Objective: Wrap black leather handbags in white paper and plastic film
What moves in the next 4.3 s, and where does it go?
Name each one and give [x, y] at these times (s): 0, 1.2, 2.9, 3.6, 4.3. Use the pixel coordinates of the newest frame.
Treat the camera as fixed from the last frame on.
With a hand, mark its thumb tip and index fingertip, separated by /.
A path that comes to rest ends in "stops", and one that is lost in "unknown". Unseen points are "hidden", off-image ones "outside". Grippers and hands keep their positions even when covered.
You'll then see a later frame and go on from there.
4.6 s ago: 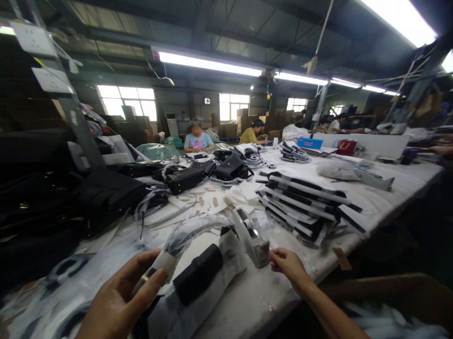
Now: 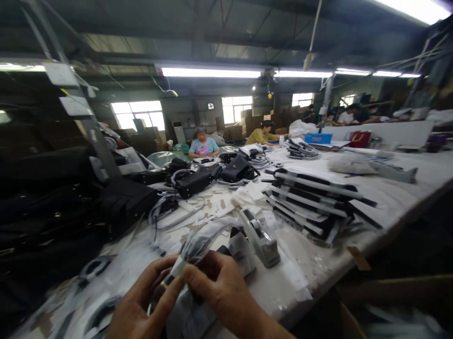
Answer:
black handbag wrapped in white paper and film: [212, 278] [204, 276] [194, 263] stops
left hand: [179, 274]/[174, 257] [177, 289]/[171, 280] outside outside outside
right hand: [186, 271]/[178, 267] [226, 228]/[228, 218] unknown

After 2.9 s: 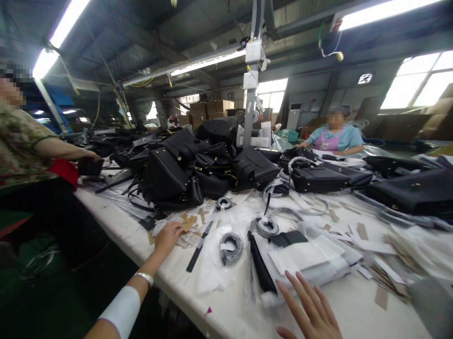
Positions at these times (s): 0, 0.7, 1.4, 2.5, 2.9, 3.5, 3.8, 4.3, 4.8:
brown hang tag with string: [185, 226] [221, 227] outside outside outside outside outside hidden outside
left hand: [185, 226]/[182, 228] [214, 219]/[209, 218] [300, 320]/[304, 322] outside outside outside outside outside outside

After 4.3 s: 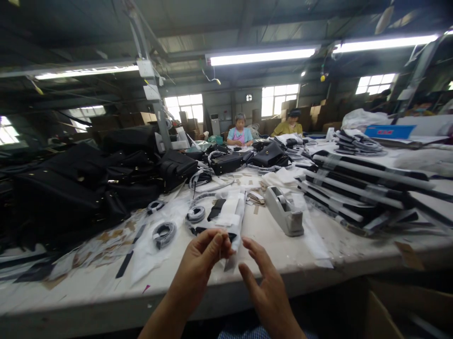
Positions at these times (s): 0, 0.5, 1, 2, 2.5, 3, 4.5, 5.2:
brown hang tag with string: [231, 256] [221, 256] hidden hidden hidden [188, 227] [193, 223] [189, 225]
left hand: [225, 237]/[228, 237] [208, 246]/[213, 254] [185, 227]/[185, 226] [192, 223]/[196, 225] [184, 230]/[186, 229] [180, 224]/[181, 220] [186, 226]/[186, 222] [187, 226]/[190, 224]
right hand: [238, 265]/[239, 245] [228, 253]/[231, 265] [200, 211]/[201, 214] [190, 226]/[190, 232] [203, 224]/[195, 230] [195, 219]/[194, 223] [193, 222]/[192, 223] [188, 222]/[183, 217]

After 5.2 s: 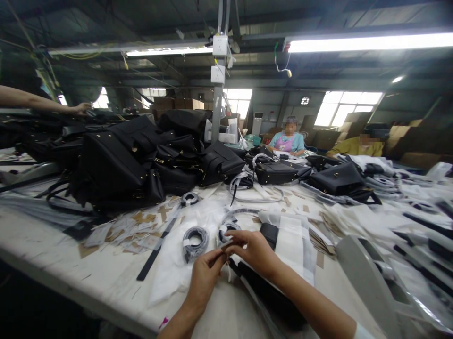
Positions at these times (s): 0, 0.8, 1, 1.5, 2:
left hand: [229, 253]/[229, 247] [219, 249]/[216, 237] [221, 250]/[218, 238] [221, 245]/[216, 234] [227, 254]/[222, 237]
right hand: [230, 248]/[225, 237] [232, 244]/[231, 248] [233, 242]/[233, 247] [231, 248]/[225, 250] [227, 260]/[225, 263]

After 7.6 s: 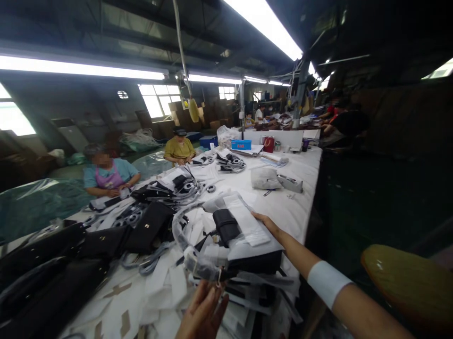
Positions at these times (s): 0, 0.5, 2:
black handbag wrapped in white paper and film: [239, 235] [239, 235] [226, 265]
left hand: [211, 288]/[210, 270] [202, 263]/[208, 259] [207, 233]/[202, 234]
right hand: [250, 214]/[243, 219] [250, 213]/[243, 218] [271, 252]/[262, 256]

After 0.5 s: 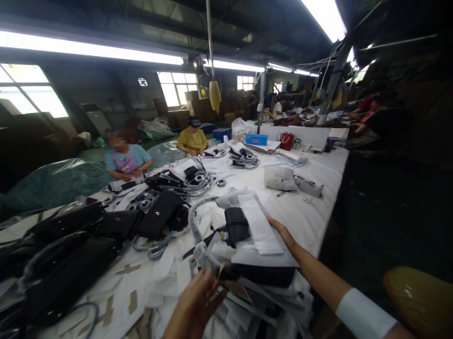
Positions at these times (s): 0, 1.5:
black handbag wrapped in white paper and film: [251, 240] [234, 268]
left hand: [211, 267]/[217, 262] [216, 231]/[210, 231]
right hand: [265, 217]/[256, 221] [286, 264]/[274, 265]

